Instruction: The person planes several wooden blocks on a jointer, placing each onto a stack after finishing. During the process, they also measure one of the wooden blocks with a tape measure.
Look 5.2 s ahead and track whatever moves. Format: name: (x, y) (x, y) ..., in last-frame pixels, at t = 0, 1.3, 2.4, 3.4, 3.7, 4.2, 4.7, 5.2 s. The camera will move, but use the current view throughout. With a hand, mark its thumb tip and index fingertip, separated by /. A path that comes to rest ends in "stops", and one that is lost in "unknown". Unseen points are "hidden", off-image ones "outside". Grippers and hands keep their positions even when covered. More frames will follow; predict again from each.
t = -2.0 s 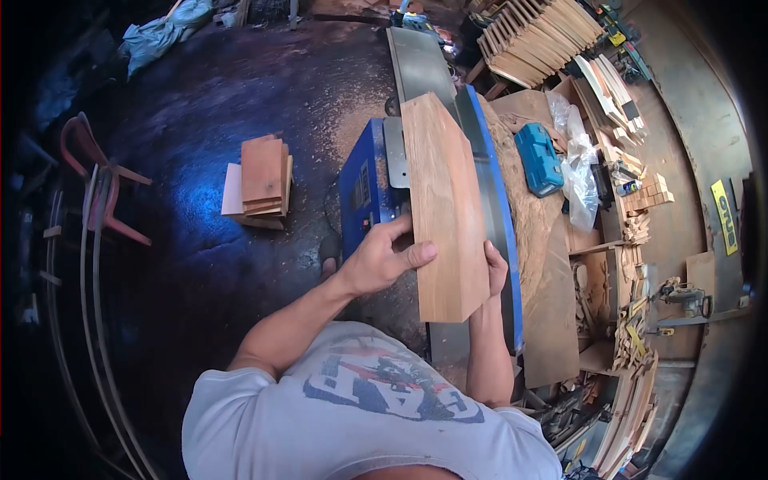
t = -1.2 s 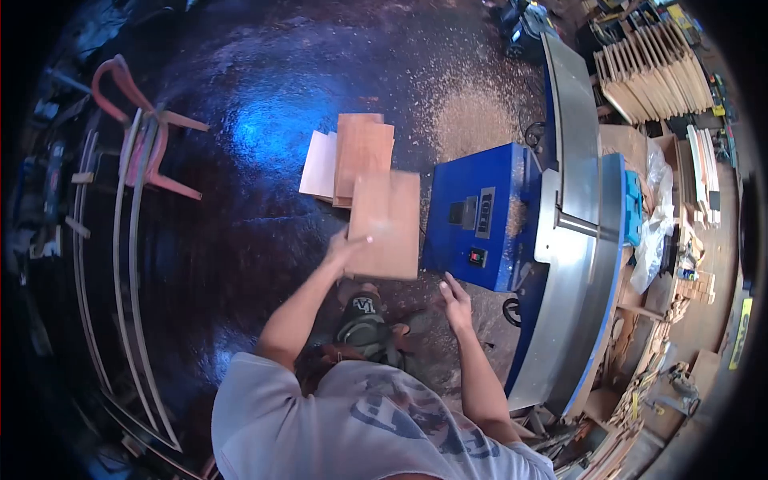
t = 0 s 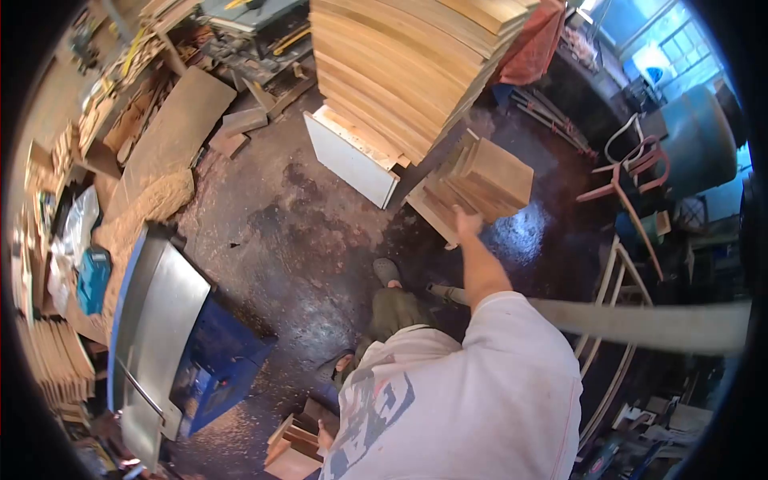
thick brown wooden block: (497, 175) (467, 181) (148, 311) (145, 321) (133, 316) (149, 314) (147, 338) (139, 371)
left hand: (327, 411)/(331, 414) (317, 346)/(307, 351) (180, 345)/(186, 347) (157, 292)/(151, 316) (158, 272)/(136, 295) (160, 284)/(154, 299) (135, 324)/(137, 331) (132, 360)/(132, 371)
right hand: (456, 202)/(481, 205) (486, 183)/(475, 191) (161, 263)/(151, 276) (181, 271)/(149, 287) (171, 280)/(155, 278) (163, 274)/(145, 269) (157, 315)/(147, 320) (143, 351)/(139, 352)

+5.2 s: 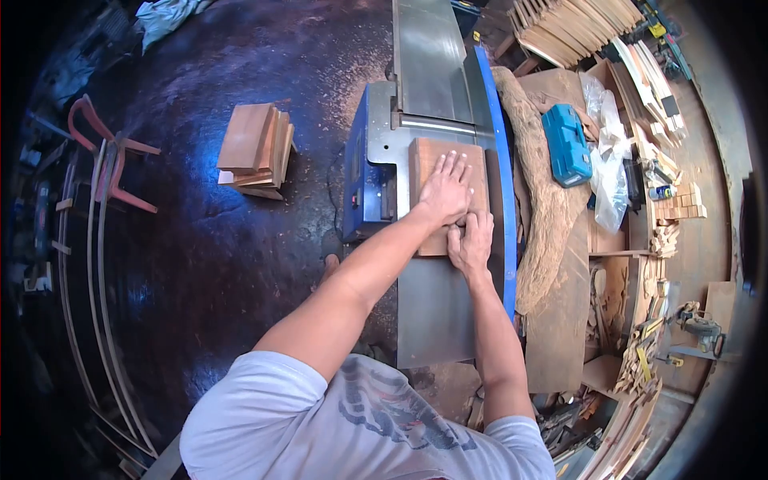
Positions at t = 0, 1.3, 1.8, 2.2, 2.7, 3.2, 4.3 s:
thick brown wooden block: (450, 194) (446, 141) (443, 110) (441, 95) (435, 78) (409, 50) (448, 298)
left hand: (470, 190)/(466, 165) (464, 134)/(462, 114) (459, 100)/(457, 84) (456, 83)/(455, 70) (453, 67)/(452, 56) (399, 36)/(384, 52) (435, 325)/(428, 295)
right hand: (455, 229)/(461, 223) (451, 165)/(459, 161) (448, 123)/(455, 121) (444, 105)/(452, 99) (440, 85)/(450, 76) (404, 55)/(411, 49) (443, 328)/(461, 308)

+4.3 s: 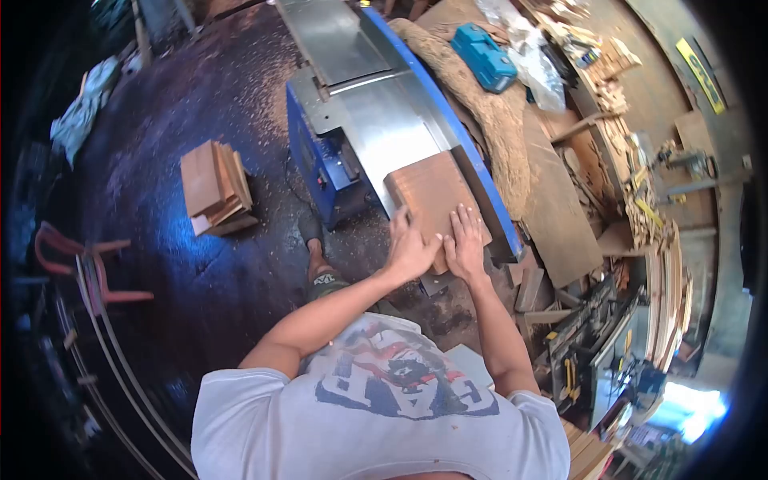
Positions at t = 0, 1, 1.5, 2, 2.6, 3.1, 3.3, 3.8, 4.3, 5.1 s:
thick brown wooden block: (437, 208) (393, 123) (382, 105) (375, 94) (362, 70) (356, 61) (352, 57) (347, 50) (335, 35) (201, 127)
left hand: (437, 232)/(418, 212) (412, 112)/(396, 93) unknown
right hand: (447, 237)/(453, 213) (391, 144)/(392, 123) (380, 125)/(384, 105) (373, 113)/(376, 94) (355, 86)/(361, 73) (344, 73)/(357, 65) (342, 68)/(354, 60) (335, 60)/(349, 54) (325, 41)/(331, 29) (339, 180)/(330, 177)

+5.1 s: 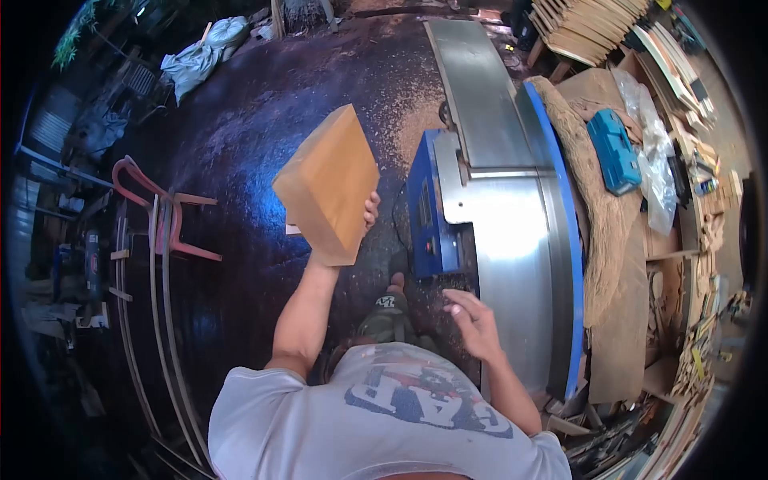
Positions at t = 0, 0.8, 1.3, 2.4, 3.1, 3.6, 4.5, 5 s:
thick brown wooden block: (329, 184) (518, 334) (533, 340) (518, 221) (515, 213) (514, 205) (509, 173) (507, 155)
left hand: (330, 190)/(369, 186) (500, 316)/(504, 319) (519, 334)/(512, 303) (547, 228)/(541, 197) (547, 220)/(537, 190) (545, 213)/(536, 182) (538, 175)/(530, 151) (532, 151)/(524, 132)
right hand: (456, 307)/(448, 294) (533, 428)/(539, 414) (519, 370)/(527, 356) (520, 253)/(515, 237) (519, 246)/(514, 227) (518, 236)/(513, 219) (509, 196)/(508, 182) (503, 174)/(505, 158)

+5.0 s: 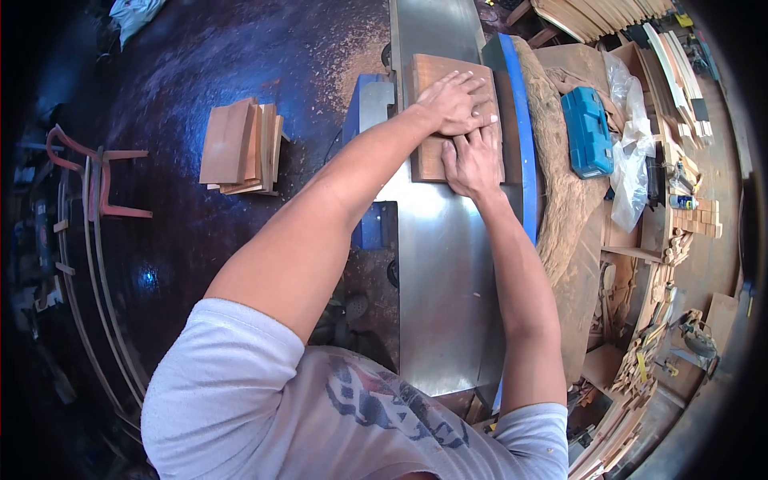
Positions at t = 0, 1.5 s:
thick brown wooden block: (457, 120) (403, 28)
left hand: (493, 121)/(487, 94) (391, 15)/(374, 29)
right hand: (448, 145)/(454, 123) (383, 39)/(393, 20)

